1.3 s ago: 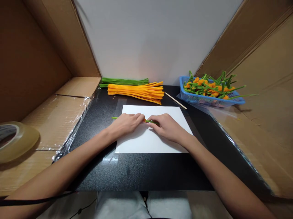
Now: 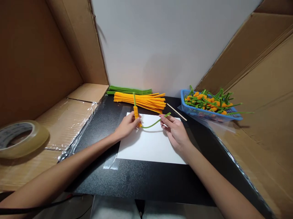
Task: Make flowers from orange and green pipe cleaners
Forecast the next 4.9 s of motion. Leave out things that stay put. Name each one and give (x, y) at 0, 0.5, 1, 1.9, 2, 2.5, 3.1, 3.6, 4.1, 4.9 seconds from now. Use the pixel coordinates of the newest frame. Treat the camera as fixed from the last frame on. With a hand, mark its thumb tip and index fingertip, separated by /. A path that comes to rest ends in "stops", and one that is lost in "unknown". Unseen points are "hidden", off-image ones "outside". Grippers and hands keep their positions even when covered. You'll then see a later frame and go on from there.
orange and green pipe cleaner flower: (139, 124) (142, 129) (146, 125) (148, 122) (148, 123) (148, 123) stops
left hand: (141, 118)/(141, 118) (143, 122)/(142, 124) (142, 128)/(142, 129) (146, 123)/(148, 121) (147, 124)/(148, 122) (147, 125)/(147, 122) (148, 126)/(148, 126) (148, 128)/(147, 127) (147, 126)/(147, 125) (151, 128)/(146, 122)
right hand: (160, 116)/(160, 118) (159, 122)/(155, 118) (159, 124)/(151, 123) (160, 122)/(155, 121) (159, 124)/(153, 122) (152, 125)/(151, 123) (151, 127)/(148, 124) (153, 128)/(147, 122) (155, 126)/(150, 119) (154, 127)/(147, 127)

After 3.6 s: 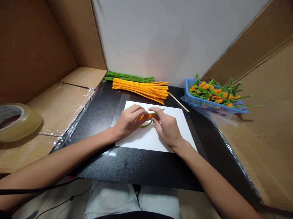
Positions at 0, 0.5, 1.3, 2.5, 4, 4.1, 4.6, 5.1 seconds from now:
left hand: (148, 117)/(147, 116) (147, 115)/(147, 113) (152, 117)/(146, 110) (149, 118)/(143, 116) (147, 115)/(148, 113) (149, 117)/(149, 115) (151, 113)/(146, 107) (151, 116)/(148, 109)
right hand: (153, 117)/(147, 111) (156, 115)/(151, 108) (154, 116)/(147, 116) (153, 118)/(148, 122) (158, 113)/(155, 110) (156, 114)/(154, 107) (154, 114)/(152, 112) (152, 117)/(148, 115)

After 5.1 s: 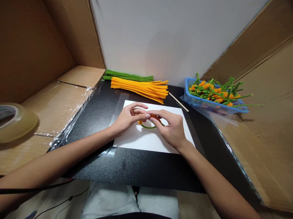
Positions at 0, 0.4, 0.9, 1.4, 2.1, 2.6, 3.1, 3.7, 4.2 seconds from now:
left hand: (150, 116)/(147, 109) (150, 116)/(146, 106) (152, 117)/(147, 111) (145, 116)/(146, 116) (146, 115)/(148, 115) (147, 117)/(148, 117) (147, 117)/(146, 117) (150, 115)/(147, 118) (150, 111)/(148, 108)
right hand: (151, 117)/(147, 115) (153, 115)/(151, 113) (155, 115)/(152, 113) (151, 118)/(149, 115) (154, 118)/(150, 117) (152, 119)/(149, 119) (154, 118)/(149, 117) (155, 117)/(151, 118) (158, 113)/(155, 113)

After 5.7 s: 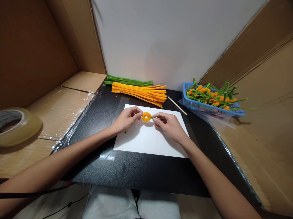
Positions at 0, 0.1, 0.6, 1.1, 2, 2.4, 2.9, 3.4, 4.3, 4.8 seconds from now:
orange and green pipe cleaner flower: (146, 117) (146, 118) (147, 116) (152, 119) (147, 117) (147, 120) (147, 123) (145, 123) (144, 119) (144, 113)
left hand: (144, 113)/(143, 116) (142, 114)/(142, 116) (139, 113)/(138, 116) (148, 116)/(147, 122) (148, 122)/(149, 109) (145, 121)/(149, 116) (148, 124)/(145, 125) (146, 125)/(144, 122) (143, 119)/(140, 120) (139, 114)/(138, 112)
right hand: (153, 119)/(151, 120) (154, 119)/(151, 123) (159, 117)/(157, 122) (149, 121)/(147, 117) (152, 119)/(149, 122) (152, 119)/(150, 126) (150, 122)/(150, 130) (150, 123)/(149, 129) (155, 122)/(153, 128) (160, 117)/(158, 123)

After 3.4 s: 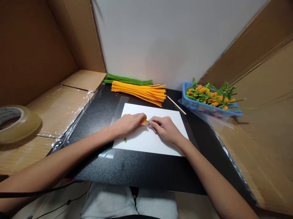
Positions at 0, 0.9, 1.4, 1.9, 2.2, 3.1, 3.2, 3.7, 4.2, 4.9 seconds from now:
orange and green pipe cleaner flower: (145, 122) (144, 118) (143, 112) (153, 119) (153, 121) (147, 121) (147, 121) (150, 118) (148, 118) (155, 114)
left hand: (145, 124)/(144, 121) (143, 118)/(139, 119) (139, 113)/(138, 111) (146, 119)/(145, 121) (146, 119)/(144, 122) (137, 121)/(142, 123) (137, 121)/(141, 123) (142, 116)/(142, 118) (138, 115)/(140, 118) (146, 113)/(151, 104)
right hand: (150, 122)/(148, 128) (154, 121)/(153, 127) (159, 116)/(158, 122) (148, 121)/(145, 120) (149, 121)/(147, 122) (148, 121)/(148, 124) (149, 121)/(147, 124) (151, 122)/(150, 113) (155, 119)/(152, 123) (154, 115)/(152, 121)

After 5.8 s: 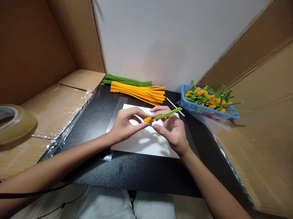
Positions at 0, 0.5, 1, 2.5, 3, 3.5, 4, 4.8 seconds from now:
left hand: (152, 124)/(150, 119) (151, 124)/(147, 120) (150, 124)/(150, 122) (147, 123)/(145, 123) (148, 124)/(147, 122) (150, 123)/(144, 114) (148, 119)/(145, 114) (152, 124)/(149, 120)
right hand: (153, 124)/(152, 119) (155, 118)/(154, 119) (154, 119)/(153, 119) (147, 119)/(148, 118) (150, 117)/(152, 116) (153, 116)/(154, 115) (151, 117)/(149, 112) (149, 117)/(148, 118)

